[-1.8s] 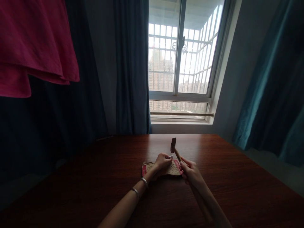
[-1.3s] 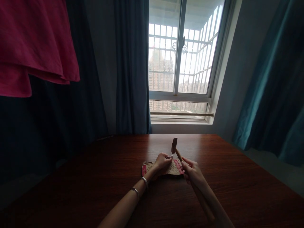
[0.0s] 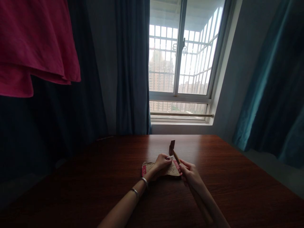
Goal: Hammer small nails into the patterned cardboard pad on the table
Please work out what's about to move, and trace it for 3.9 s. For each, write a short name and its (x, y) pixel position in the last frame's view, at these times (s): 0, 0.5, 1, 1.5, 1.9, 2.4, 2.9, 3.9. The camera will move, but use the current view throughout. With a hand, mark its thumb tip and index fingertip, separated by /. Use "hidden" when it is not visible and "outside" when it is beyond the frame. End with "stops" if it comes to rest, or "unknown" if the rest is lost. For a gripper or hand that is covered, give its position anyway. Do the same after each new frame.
wooden-handled hammer: (178, 160) (195, 160) (196, 164) (193, 165) (193, 164) (196, 171) stops
patterned cardboard pad: (163, 169) (163, 169) (167, 169) (165, 163) stops
left hand: (172, 161)/(170, 164) (166, 168)/(166, 153) (162, 179)/(164, 161) (160, 168)/(161, 156) (160, 169)/(161, 155) stops
right hand: (179, 163)/(176, 159) (194, 163)/(194, 158) (197, 168)/(195, 164) (196, 170)/(193, 168) (192, 168)/(192, 163) (170, 169)/(170, 157) (169, 169)/(171, 157) (173, 162)/(171, 160)

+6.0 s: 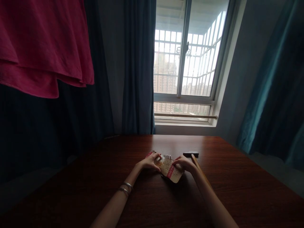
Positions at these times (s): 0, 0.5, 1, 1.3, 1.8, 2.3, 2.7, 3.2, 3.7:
patterned cardboard pad: (166, 165) (166, 165) (169, 160) (186, 154) (224, 168) (226, 169) stops
left hand: (159, 173)/(162, 159) (159, 173)/(162, 159) (153, 146)/(154, 148) (151, 147)/(153, 151) (153, 148)/(154, 153) (153, 149)/(153, 154) (154, 150)/(153, 155) (154, 152)/(155, 157) (168, 161)/(169, 169)

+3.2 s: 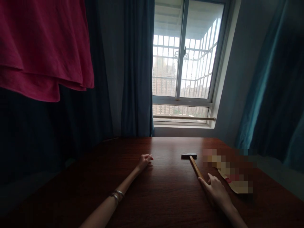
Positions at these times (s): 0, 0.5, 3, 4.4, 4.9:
wooden-handled hammer: (198, 171) (191, 171) hidden (85, 181) (85, 181)
patterned cardboard pad: (226, 172) (226, 172) (189, 157) (131, 155) (133, 154)
left hand: (153, 154)/(153, 159) (166, 162)/(167, 170) unknown
right hand: (202, 179)/(206, 176) (195, 181)/(196, 178) (196, 169)/(200, 160) (141, 161)/(142, 153) (141, 161)/(141, 153)

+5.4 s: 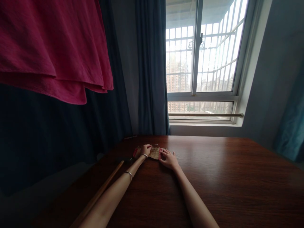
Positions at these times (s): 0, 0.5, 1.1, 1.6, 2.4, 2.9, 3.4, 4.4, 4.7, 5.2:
right hand: (160, 160)/(160, 151) (160, 160)/(160, 151) (162, 154)/(161, 154) (162, 148)/(160, 148) (160, 147)/(159, 147) (156, 154)/(154, 154) (156, 158)/(153, 158) (159, 152)/(158, 149) stops

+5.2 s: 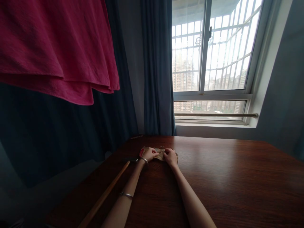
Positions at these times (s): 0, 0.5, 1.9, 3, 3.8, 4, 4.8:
right hand: (166, 153)/(165, 150) (166, 150)/(164, 149) (162, 162)/(163, 160) (164, 159)/(165, 149) stops

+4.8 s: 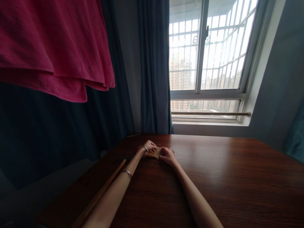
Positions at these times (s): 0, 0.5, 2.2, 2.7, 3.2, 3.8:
left hand: (158, 149)/(157, 149) (153, 168)/(150, 165) unknown

